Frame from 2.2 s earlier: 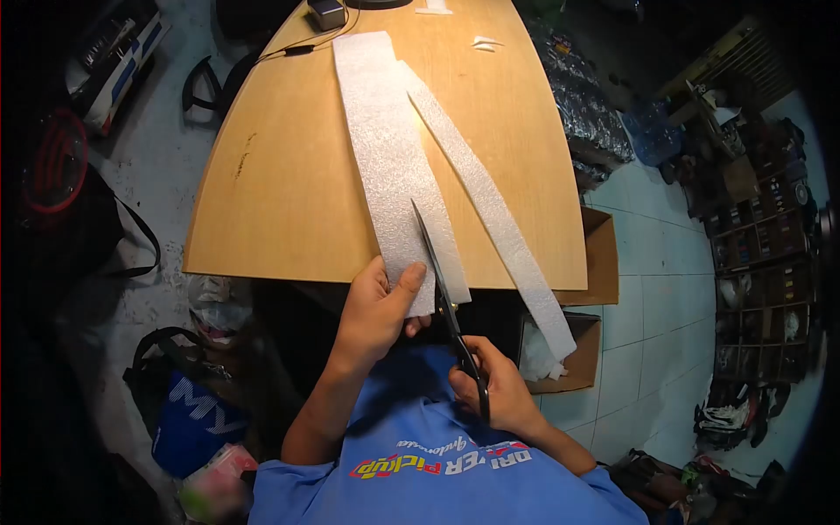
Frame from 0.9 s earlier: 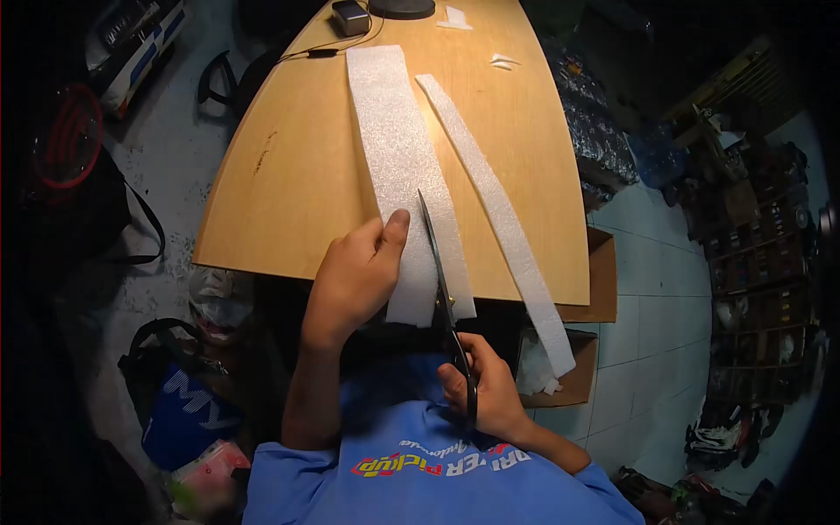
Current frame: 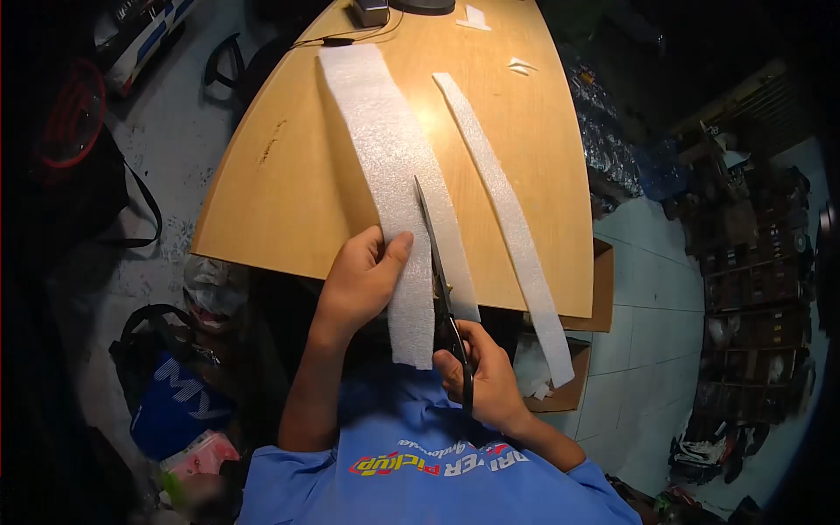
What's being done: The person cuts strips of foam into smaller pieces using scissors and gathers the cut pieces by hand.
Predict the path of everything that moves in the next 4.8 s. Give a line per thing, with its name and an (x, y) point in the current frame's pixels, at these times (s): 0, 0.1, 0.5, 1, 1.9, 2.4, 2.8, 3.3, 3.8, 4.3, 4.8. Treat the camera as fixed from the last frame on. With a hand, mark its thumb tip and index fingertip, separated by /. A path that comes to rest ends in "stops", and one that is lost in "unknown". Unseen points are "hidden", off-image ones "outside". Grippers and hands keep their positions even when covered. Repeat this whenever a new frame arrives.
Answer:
black scissors: (444, 291) (441, 295) (440, 290) (443, 275) (433, 259) (426, 262) (434, 232) (446, 194) (459, 156) (449, 165) (442, 161)
wide white foam strip: (400, 194) (400, 198) (407, 194) (415, 203) (405, 216) (403, 213) (418, 184) (427, 150) (438, 145) (428, 150) (423, 165)
left hand: (405, 222)/(401, 255) (388, 201)/(389, 237) (389, 193)/(387, 221) (402, 218)/(391, 249) (377, 180)/(374, 209) (357, 137)/(364, 159) (377, 133)/(386, 152) (379, 77)/(395, 105) (415, 78)/(410, 103) (389, 36)/(390, 63) (377, 42)/(385, 79)
right hand: (431, 358)/(442, 337) (427, 362)/(441, 340) (427, 356)/(437, 338) (432, 338)/(441, 320) (421, 335)/(435, 312) (410, 337)/(429, 308) (411, 304)/(431, 283) (426, 269)/(448, 248) (440, 231)/(454, 223) (432, 239)/(452, 225) (427, 237)/(449, 213)

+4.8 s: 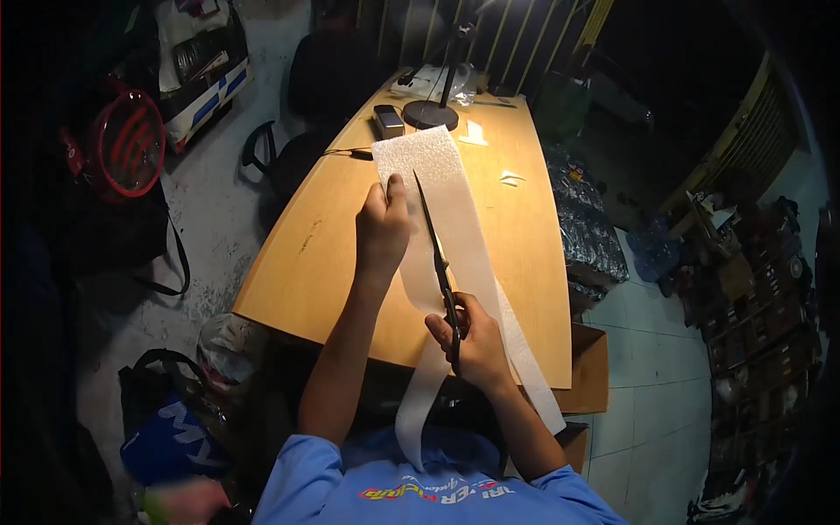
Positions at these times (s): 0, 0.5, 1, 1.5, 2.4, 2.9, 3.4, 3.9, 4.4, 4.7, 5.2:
black scissors: (440, 266) (440, 239) (438, 228) (433, 209) (496, 122) (490, 257) (496, 283) (486, 297) (481, 304) (511, 269) (563, 219)
wide white foam strip: (427, 269) (419, 283) (415, 273) (425, 285) (398, 269) (326, 213) (395, 254) (400, 269) (391, 284) (393, 317) (438, 311)
left hand: (399, 180)/(403, 205) (415, 189)/(411, 209) (409, 174)/(404, 193) (408, 193)/(402, 210) (420, 165)/(423, 160) (381, 142)/(381, 147) (436, 211)/(437, 216) (439, 233)/(438, 240) (434, 248)/(433, 253) (440, 283)/(453, 260) (446, 305)/(443, 309)
right hand: (428, 318)/(445, 304) (429, 278)/(438, 287) (428, 257)/(440, 271) (426, 221)/(438, 249) (461, 158)/(470, 158) (512, 317)/(499, 295) (513, 344)/(504, 319) (498, 344)/(494, 338) (490, 347)/(490, 346) (501, 318)/(504, 311) (532, 274)/(541, 259)

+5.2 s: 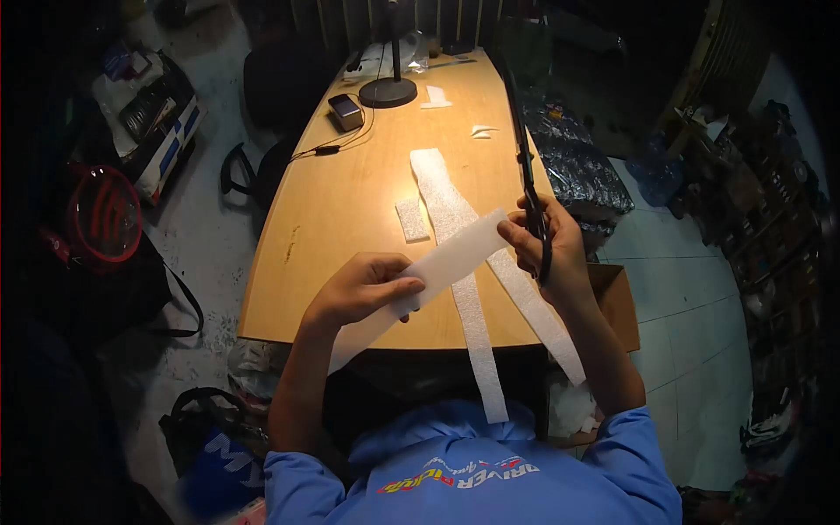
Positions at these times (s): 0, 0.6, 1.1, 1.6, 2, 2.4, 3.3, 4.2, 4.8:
black scissors: (525, 159) (497, 278) (463, 280) (462, 259) (459, 199) (464, 189) (494, 284) (459, 290) (461, 216)
wide white foam strip: (413, 289) (360, 244) (370, 271) (359, 309) (398, 328) (406, 318) (369, 267) (377, 302) (406, 348)
left hand: (421, 281)/(422, 285) (372, 225)/(376, 230) (396, 244)/(398, 250) (397, 263)/(401, 266) (435, 289)/(433, 239) (439, 292)/(440, 266) (380, 245)/(390, 248) (407, 262)/(411, 272) (457, 304)/(451, 310)
right hand: (503, 228)/(515, 208) (519, 349)/(514, 301) (483, 334)/(485, 312) (482, 301)/(482, 304) (460, 266)/(472, 246) (466, 259)/(474, 233) (528, 354)/(515, 303) (480, 327)/(482, 326) (469, 283)/(476, 252)

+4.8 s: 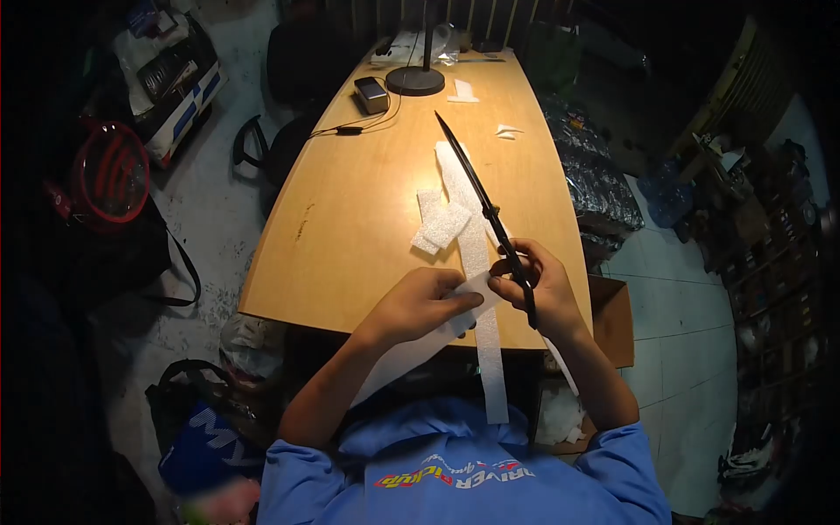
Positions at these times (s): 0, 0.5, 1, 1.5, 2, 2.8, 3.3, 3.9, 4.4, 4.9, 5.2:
black scissors: (491, 213) (552, 185) (542, 291) (498, 290) (474, 296) (555, 186) (537, 303) (491, 301) (466, 302) (573, 238) (574, 252)
wide white foam strip: (420, 341) (429, 286) (402, 238) (431, 255) (406, 281) (461, 291) (422, 217) (446, 252) (400, 290) hidden hidden
small white foam pieces: (438, 223) (438, 223) (438, 223) (438, 223) (438, 223) (438, 223) (438, 223) (438, 223) (438, 223) (463, 214) (442, 201)
left hand: (477, 301)/(468, 306) (425, 291)/(429, 289) (405, 241)/(409, 245) (443, 253)/(441, 256) (427, 261)/(428, 270) (437, 302)/(439, 293) (403, 234)/(407, 235) (436, 258)/(438, 260) (412, 265)/(413, 270) (448, 208)/(429, 185) (456, 222)/(433, 198)
right hand: (493, 281)/(500, 251) (555, 264)/(553, 233) (566, 367)/(556, 313) (521, 356)/(515, 316) (492, 340)/(494, 332) (537, 262)/(545, 231) (552, 380)/(554, 326) (513, 363)/(508, 329) (487, 341)/(487, 339) (567, 285)/(580, 274) (568, 296)/(581, 284)

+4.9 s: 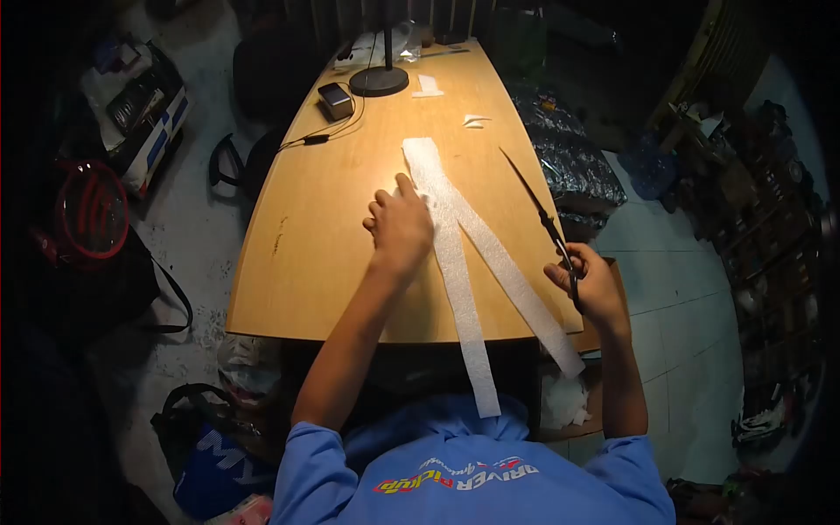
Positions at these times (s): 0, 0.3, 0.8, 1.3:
black scissors: (546, 220) (550, 235) (533, 233) (522, 228)
small white foam pieces: (423, 210) (399, 201) (404, 204) (366, 209)
left hand: (416, 205)/(395, 185) (428, 218)/(402, 197) (410, 213)/(383, 192) (380, 195)/(367, 188)

